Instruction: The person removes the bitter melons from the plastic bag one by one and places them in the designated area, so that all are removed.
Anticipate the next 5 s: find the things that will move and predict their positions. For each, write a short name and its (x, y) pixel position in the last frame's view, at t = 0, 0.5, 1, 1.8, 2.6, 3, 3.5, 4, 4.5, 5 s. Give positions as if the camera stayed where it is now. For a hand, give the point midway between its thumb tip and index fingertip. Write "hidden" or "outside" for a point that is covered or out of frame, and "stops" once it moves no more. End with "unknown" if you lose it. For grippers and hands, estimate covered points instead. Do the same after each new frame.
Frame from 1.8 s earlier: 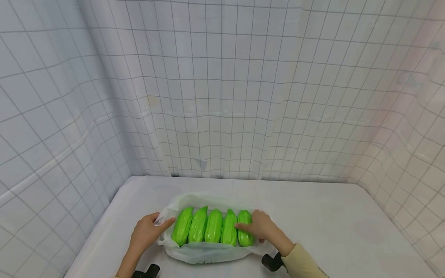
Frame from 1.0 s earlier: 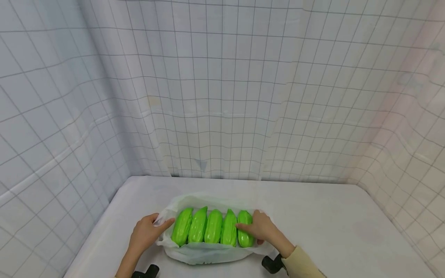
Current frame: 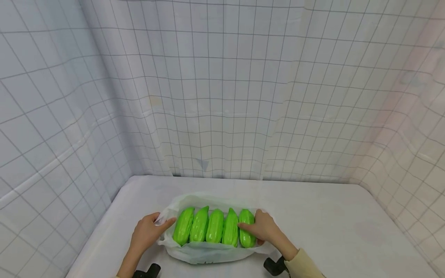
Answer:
green bitter melon: (247, 228) (247, 227) (246, 227) (247, 226) (247, 226) (246, 225) (247, 224) (249, 221) (255, 212) (262, 206)
right hand: (239, 222) (239, 224) (239, 224) (239, 223) (239, 223) (239, 223) (239, 221) (241, 216) (249, 208) (257, 203)

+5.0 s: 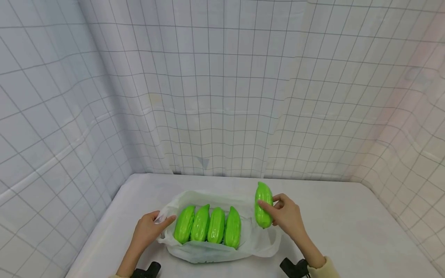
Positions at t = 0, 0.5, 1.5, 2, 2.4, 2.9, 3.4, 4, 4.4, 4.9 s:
green bitter melon: (264, 205) (270, 203) (289, 205) (293, 214) (291, 219) stops
right hand: (258, 201) (264, 199) (279, 201) (284, 208) (284, 214) (283, 217) stops

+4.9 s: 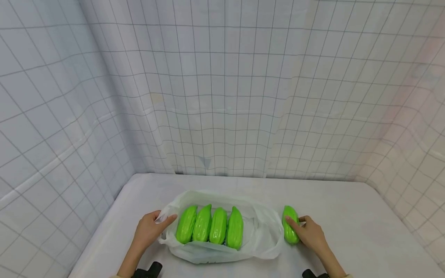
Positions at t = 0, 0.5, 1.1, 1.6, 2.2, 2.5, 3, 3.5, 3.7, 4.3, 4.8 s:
right hand: (287, 220) (287, 219) (290, 215) (293, 205) (281, 197) (272, 199) (260, 204) (251, 204) (246, 204) (233, 212) (230, 213)

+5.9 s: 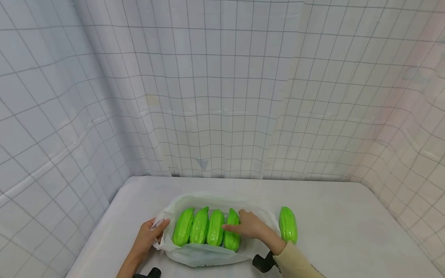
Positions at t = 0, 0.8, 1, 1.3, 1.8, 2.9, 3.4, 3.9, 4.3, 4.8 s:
green bitter melon: (232, 230) (232, 230) (232, 230) (232, 230) (233, 230) (234, 229) (232, 228) (232, 224) (232, 221) (234, 219)
right hand: (224, 221) (224, 223) (224, 223) (224, 223) (223, 223) (224, 221) (222, 219) (223, 214) (223, 209) (225, 208)

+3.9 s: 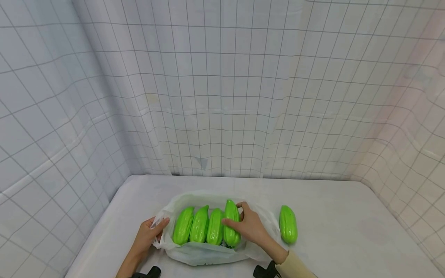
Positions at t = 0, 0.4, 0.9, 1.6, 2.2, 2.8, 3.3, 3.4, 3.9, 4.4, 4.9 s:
green bitter melon: (232, 223) (232, 220) (233, 219) (239, 214) (250, 207) (263, 202) (274, 199) (276, 198) (286, 198) (294, 200) (299, 203)
right hand: (222, 213) (223, 209) (224, 207) (230, 204) (243, 200) (256, 195) (268, 192) (270, 192) (280, 191) (287, 193) (292, 197)

